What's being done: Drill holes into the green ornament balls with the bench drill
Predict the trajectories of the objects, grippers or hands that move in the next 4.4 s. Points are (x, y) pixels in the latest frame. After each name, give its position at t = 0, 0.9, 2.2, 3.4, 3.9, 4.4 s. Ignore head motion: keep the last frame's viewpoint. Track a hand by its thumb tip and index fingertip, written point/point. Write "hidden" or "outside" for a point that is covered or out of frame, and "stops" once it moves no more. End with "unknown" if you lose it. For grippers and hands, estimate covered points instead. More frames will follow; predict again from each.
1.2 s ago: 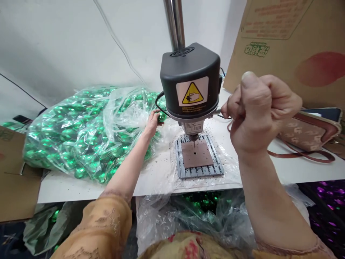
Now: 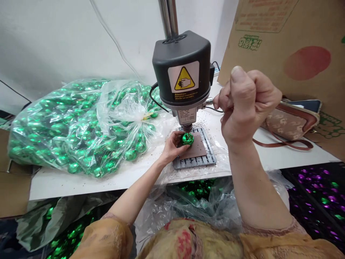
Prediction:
green faceted ornament ball: (188, 139) (191, 142) (204, 186) hidden hidden hidden
left hand: (191, 145)/(184, 134) (194, 148)/(187, 137) (209, 197)/(206, 183) (156, 107)/(155, 107) unknown
right hand: (234, 68)/(235, 106) (233, 97)/(238, 125) (231, 55)/(236, 91) (233, 62)/(233, 100) (232, 65)/(234, 104) (232, 66)/(233, 103)

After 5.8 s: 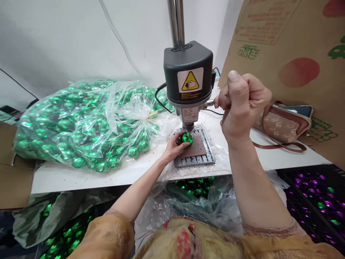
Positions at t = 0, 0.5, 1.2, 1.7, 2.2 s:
green faceted ornament ball: (187, 139) (191, 142) (192, 141) (192, 141) (195, 169)
drill feed lever with red knob: (217, 102) (216, 103) (214, 108) (214, 112) (215, 98)
left hand: (191, 142)/(187, 132) (195, 147)/(189, 135) (195, 147)/(188, 135) (195, 147)/(189, 136) (199, 178)/(192, 165)
right hand: (234, 73)/(232, 102) (234, 77)/(232, 106) (228, 104)/(235, 127) (223, 115)/(232, 133) (227, 49)/(233, 77)

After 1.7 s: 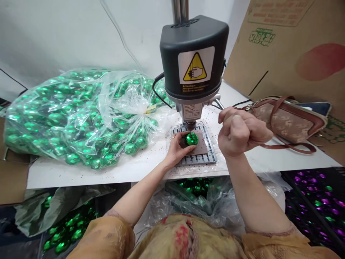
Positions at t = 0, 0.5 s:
green faceted ornament ball: (192, 139) (195, 170)
drill feed lever with red knob: (222, 109) (225, 91)
left hand: (196, 145)/(189, 133) (199, 179)/(192, 165)
right hand: (234, 114)/(242, 135) (249, 21)/(255, 63)

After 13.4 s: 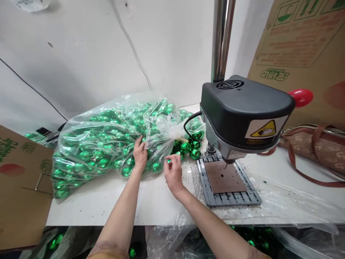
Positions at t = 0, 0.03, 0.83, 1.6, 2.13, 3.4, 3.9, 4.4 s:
green faceted ornament ball: hidden hidden (249, 146) (252, 154) (273, 231) (224, 167) (233, 174) (231, 173)
drill feed lever with red knob: (296, 101) (296, 101) (296, 101) (296, 101) (296, 101) hidden (281, 107) (290, 128)
left hand: (146, 145)/(149, 142) (145, 144)/(148, 142) (182, 163)/(187, 160) (236, 202)/(231, 196) (247, 199)/(256, 206) (227, 170)/(216, 157) (236, 181)/(225, 162) (235, 178)/(223, 163)
right hand: (161, 160)/(164, 155) (163, 159)/(166, 153) (239, 181)/(238, 183) (243, 154)/(244, 145) (268, 240)/(268, 210) unknown

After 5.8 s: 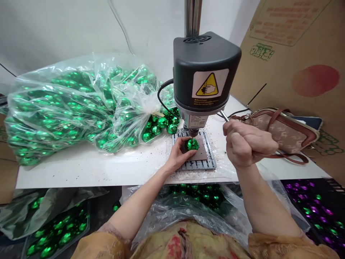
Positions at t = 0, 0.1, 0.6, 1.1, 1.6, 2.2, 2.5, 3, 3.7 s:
green faceted ornament ball: (192, 145) (192, 145) (199, 184) hidden hidden hidden hidden hidden hidden
green faceted ornament ball: hidden hidden hidden hidden (180, 137) (190, 144) (192, 145) stops
drill feed lever with red knob: (226, 119) (227, 118) (231, 104) (231, 105) (231, 105) (229, 105) (229, 107) (227, 114) (225, 118)
left hand: (198, 150)/(190, 139) (198, 150)/(190, 139) (205, 193)/(206, 183) (170, 135)/(179, 127) (182, 139)/(174, 134) (195, 150)/(189, 138) stops
right hand: (229, 134)/(244, 149) (234, 125)/(244, 144) (260, 59)/(257, 105) (265, 59)/(258, 107) (266, 57)/(260, 105) (268, 57)/(257, 103) (267, 66)/(255, 110) (254, 109)/(250, 137) (233, 129)/(246, 145)

